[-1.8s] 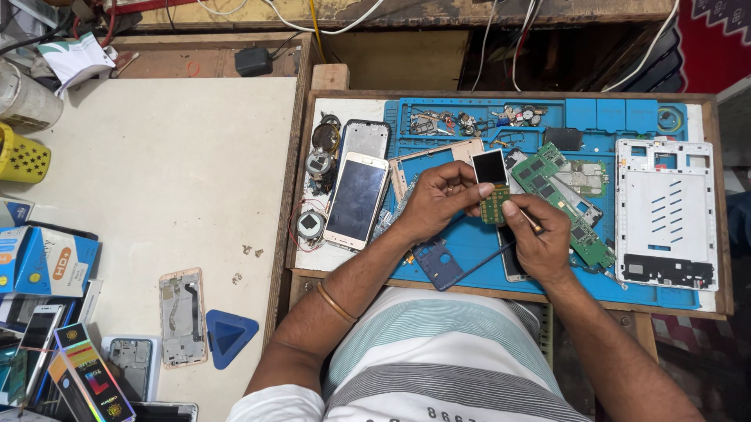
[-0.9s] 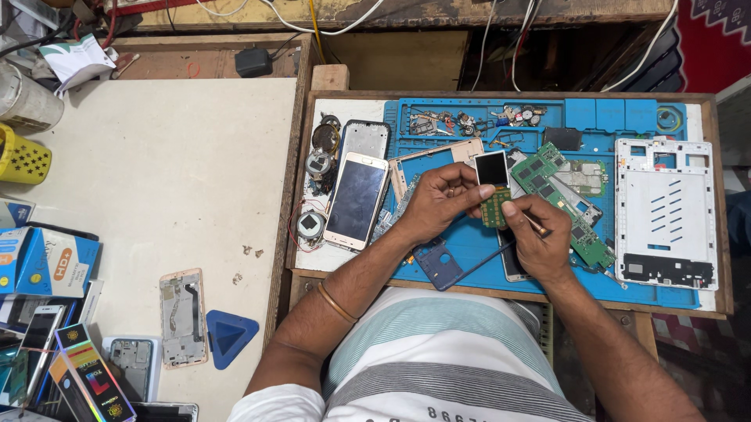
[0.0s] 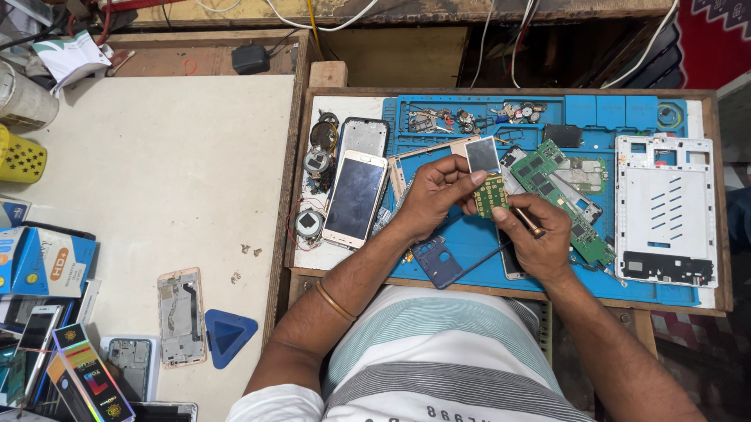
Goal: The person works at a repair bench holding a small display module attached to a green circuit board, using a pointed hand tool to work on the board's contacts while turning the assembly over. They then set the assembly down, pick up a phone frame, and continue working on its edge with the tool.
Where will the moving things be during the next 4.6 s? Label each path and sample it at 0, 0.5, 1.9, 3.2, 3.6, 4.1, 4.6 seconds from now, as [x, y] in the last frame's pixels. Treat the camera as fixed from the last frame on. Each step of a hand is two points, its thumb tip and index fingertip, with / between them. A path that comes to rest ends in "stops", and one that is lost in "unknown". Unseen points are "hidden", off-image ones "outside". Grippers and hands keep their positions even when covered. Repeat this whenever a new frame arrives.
small display with green circuit board: [487, 176] [490, 182] [499, 195] [504, 197] stops
pointed metal screwdriver: [527, 219] [551, 204] [542, 225] [539, 231] [539, 231] [544, 225] [587, 209]
left hand: [479, 178]/[484, 180] [487, 191]/[489, 184] [495, 199]/[499, 187] [500, 203]/[504, 195] stops
right hand: [499, 213]/[500, 206] [540, 201]/[532, 192] [533, 222]/[529, 201] [530, 227]/[526, 208] [529, 228]/[524, 210] [539, 222]/[532, 206] [559, 215]/[567, 191]

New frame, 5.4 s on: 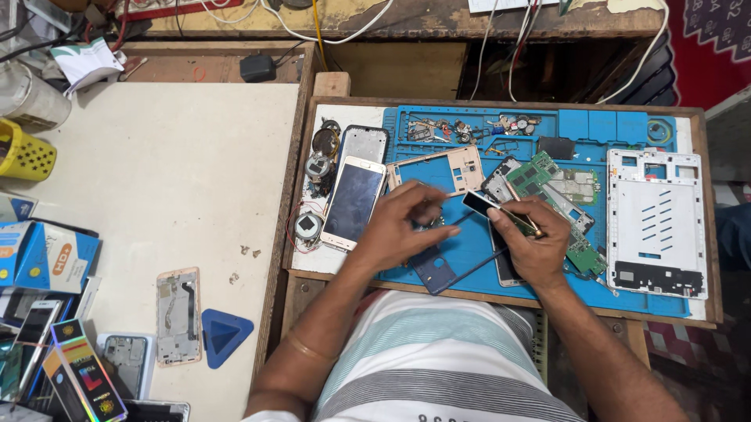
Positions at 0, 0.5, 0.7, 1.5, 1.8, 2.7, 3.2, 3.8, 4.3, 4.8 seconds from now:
small display with green circuit board: [498, 212] [499, 210] [500, 208] [500, 207] [504, 208] [504, 211] [497, 223] [504, 189] [482, 191] [469, 190]
pointed metal screwdriver: [520, 215] [523, 206] [526, 206] [525, 206] [528, 204] [528, 209] [523, 218] [526, 188] [524, 195] [520, 193]
left hand: [457, 237]/[451, 193] [405, 307]/[410, 294] [433, 295]/[438, 282] [445, 259]/[455, 241] [448, 265]/[457, 244] [471, 75]/[444, 81] [452, 101]/[416, 121] [487, 197]/[480, 164] [474, 195]/[476, 187] [463, 196]/[466, 185]
right hand: [493, 215]/[499, 208] [495, 210]/[501, 205] [497, 209]/[503, 204] [497, 210]/[503, 205] [499, 209]/[505, 206] [500, 214]/[508, 208] [496, 224]/[503, 218] [507, 191]/[506, 190] [506, 197]/[505, 192] [503, 200]/[500, 190]

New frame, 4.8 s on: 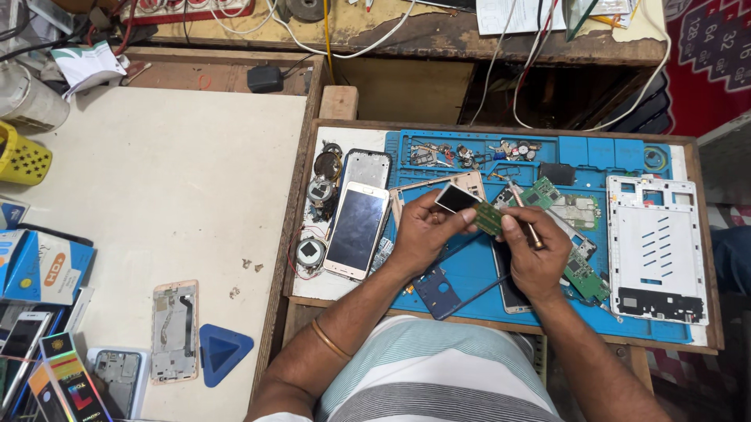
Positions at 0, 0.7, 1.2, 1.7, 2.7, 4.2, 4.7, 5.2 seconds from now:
small display with green circuit board: [474, 210] [463, 200] [461, 197] [464, 201] stops
pointed metal screwdriver: [524, 215] [507, 236] [509, 237] [499, 238] stops
left hand: [468, 215]/[471, 204] [459, 203]/[457, 194] [453, 198]/[458, 193] [456, 202]/[460, 199] [458, 204]/[460, 199] [462, 206]/[466, 202] [460, 204]/[464, 200] [455, 205]/[460, 203]
right hand: [508, 221]/[505, 211] [502, 238]/[493, 217] [499, 233]/[497, 215] [490, 233]/[487, 217] [484, 238]/[482, 223] [488, 235]/[485, 220] [484, 236]/[482, 220] [487, 233]/[487, 218]

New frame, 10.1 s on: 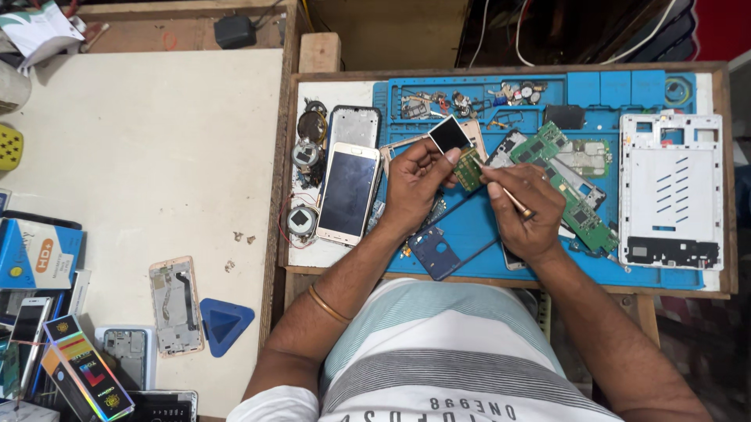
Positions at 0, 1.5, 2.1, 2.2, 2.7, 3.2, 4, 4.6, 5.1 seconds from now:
pointed metal screwdriver: [502, 188] [500, 194] [499, 188] [504, 184] [499, 188] [498, 183] [492, 189] [499, 182] [516, 172]
right hand: [489, 184]/[486, 170] [489, 188]/[487, 174] [488, 186]/[485, 172] [494, 180]/[492, 168] [487, 185]/[486, 171] [487, 182]/[484, 167] [480, 188]/[477, 173] [489, 182]/[485, 168] [505, 170]/[502, 154]

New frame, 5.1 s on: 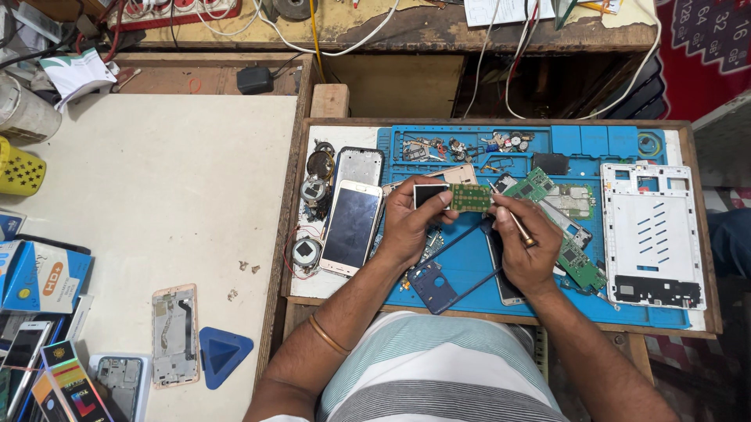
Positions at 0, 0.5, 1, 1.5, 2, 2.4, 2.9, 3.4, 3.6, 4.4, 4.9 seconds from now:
small display with green circuit board: [452, 197] [457, 206] [454, 207] [471, 197] [473, 197] [469, 199] [455, 189] [463, 196] [460, 194] [471, 211] [472, 213]
pointed metal screwdriver: [510, 215] [502, 213] [494, 214] [512, 209] [516, 212] [509, 214] [519, 225] [502, 228] [493, 235] [510, 227] [510, 229]
left hand: [445, 196]/[443, 189] [455, 203]/[454, 193] [456, 203]/[454, 187] [454, 197]/[455, 180] [457, 205]/[464, 208] [457, 206]/[461, 205] [446, 194]/[450, 191] [452, 203]/[457, 200] [450, 201]/[455, 197] [465, 215]/[465, 208] [466, 217]/[469, 212]
right hand: [500, 212]/[497, 197] [476, 230]/[493, 193] [466, 235]/[483, 198] [479, 226]/[502, 194] [480, 227]/[507, 195] [476, 230]/[501, 198] [504, 219]/[506, 201] [490, 224]/[489, 209] [481, 232]/[479, 217] [486, 218]/[483, 211] [487, 219]/[482, 216]

